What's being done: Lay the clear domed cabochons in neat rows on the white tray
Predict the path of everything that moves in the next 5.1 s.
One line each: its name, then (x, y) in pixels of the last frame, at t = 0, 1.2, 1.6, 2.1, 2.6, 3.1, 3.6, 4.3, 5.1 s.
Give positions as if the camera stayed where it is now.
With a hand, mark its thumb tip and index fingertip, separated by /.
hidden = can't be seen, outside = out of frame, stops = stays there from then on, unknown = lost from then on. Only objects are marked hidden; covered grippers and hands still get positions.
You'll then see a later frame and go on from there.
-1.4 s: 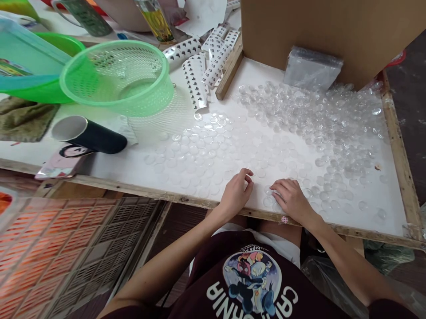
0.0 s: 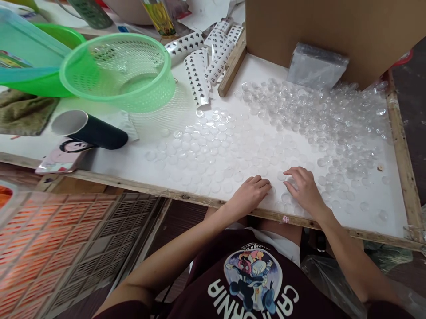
left hand: (266, 192)/(270, 192) (267, 194)/(271, 190) (268, 192)/(264, 181) (265, 193)/(270, 191) (278, 199)/(278, 198) (274, 200)/(273, 199) (264, 193)/(268, 191) (254, 207)/(260, 199) (249, 201)/(256, 202)
right hand: (286, 181)/(283, 176) (284, 182)/(278, 180) (284, 186)/(280, 184) (285, 188)/(282, 186) (289, 187)/(287, 180) (284, 185)/(281, 181) (282, 193)/(277, 190) (276, 200)/(271, 202) (271, 198)/(267, 199)

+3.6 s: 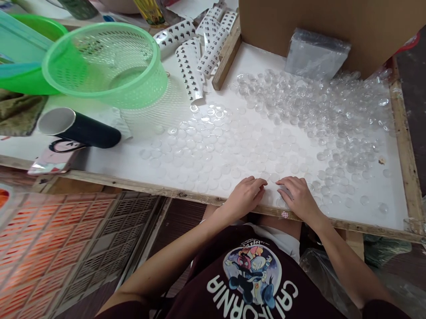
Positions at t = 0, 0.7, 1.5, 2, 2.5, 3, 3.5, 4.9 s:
left hand: (263, 189)/(266, 187) (252, 204)/(258, 195) (247, 197)/(254, 198) (243, 194)/(247, 194) (243, 193)/(248, 193) (251, 195)/(254, 196) (266, 198)/(268, 203) (267, 194)/(269, 194)
right hand: (280, 188)/(275, 186) (275, 196)/(270, 198) (270, 194)/(265, 195) (268, 196)/(263, 195) (268, 194)/(263, 190) (278, 198)/(271, 197) (291, 198)/(284, 200) (276, 197)/(277, 200)

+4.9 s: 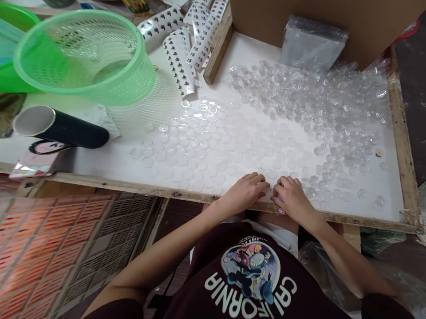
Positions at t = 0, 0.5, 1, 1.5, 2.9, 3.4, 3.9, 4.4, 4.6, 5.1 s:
left hand: (264, 191)/(266, 191) (266, 190)/(269, 190) (269, 197)/(274, 198) (259, 194)/(265, 191) (281, 192)/(282, 192) (281, 195)/(285, 192) (278, 202)/(277, 205) (273, 195)/(282, 192) (275, 195)/(284, 190) (267, 193)/(276, 194)
right hand: (273, 194)/(274, 197) (280, 188)/(276, 189) (294, 183)/(292, 179) (294, 180)/(293, 179) (293, 179)/(289, 177) (299, 192)/(296, 188) (305, 190)/(302, 190) (290, 189)/(287, 191) (290, 192)/(288, 196) (286, 195)/(285, 193)

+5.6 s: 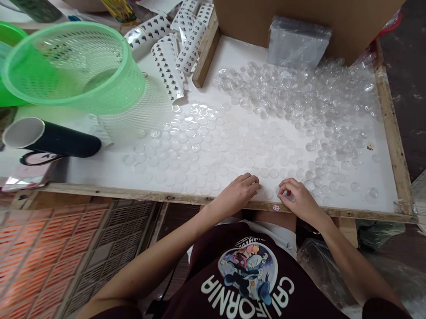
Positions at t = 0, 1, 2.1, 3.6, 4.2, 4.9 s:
clear domed cabochon: hidden hidden hidden (308, 182) (283, 189) (273, 191)
left hand: (256, 190)/(259, 193) (283, 212)/(286, 203) (250, 202)/(255, 187) (276, 213)/(276, 193) (257, 192)/(261, 185) (256, 189)/(259, 184)
right hand: (280, 195)/(280, 197) (292, 178)/(291, 180) (285, 189)/(284, 190) (302, 180)/(302, 177) (281, 189)/(282, 191) (298, 179)/(298, 175)

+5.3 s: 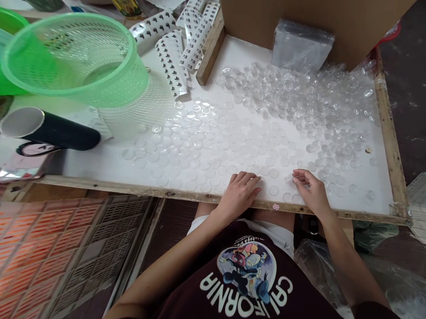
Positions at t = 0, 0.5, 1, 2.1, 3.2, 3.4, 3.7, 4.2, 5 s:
clear domed cabochon: hidden hidden hidden hidden (322, 149) (316, 151) (313, 150) hidden hidden
left hand: (259, 187)/(263, 180) (261, 188)/(264, 182) (260, 188)/(264, 182) (273, 207)/(277, 186) (285, 205)/(285, 186) stops
right hand: (294, 179)/(293, 173) (288, 179)/(284, 173) (287, 181)/(286, 173) (295, 175)/(293, 177) (315, 153)/(318, 143) (314, 152)/(311, 148) (312, 150)/(308, 143) (308, 140)/(306, 133) (317, 134)/(315, 133)

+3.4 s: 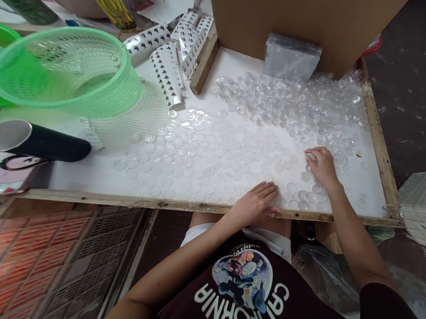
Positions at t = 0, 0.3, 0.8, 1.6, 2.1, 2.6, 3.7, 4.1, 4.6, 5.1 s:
right hand: (308, 158)/(305, 153) (306, 156)/(302, 149) (301, 146)/(299, 139) (310, 140)/(308, 138) (293, 159)/(293, 155) (299, 156)/(295, 153) (305, 152)/(303, 148) (309, 156)/(304, 151) (311, 149)/(307, 145) (319, 156)/(315, 150)

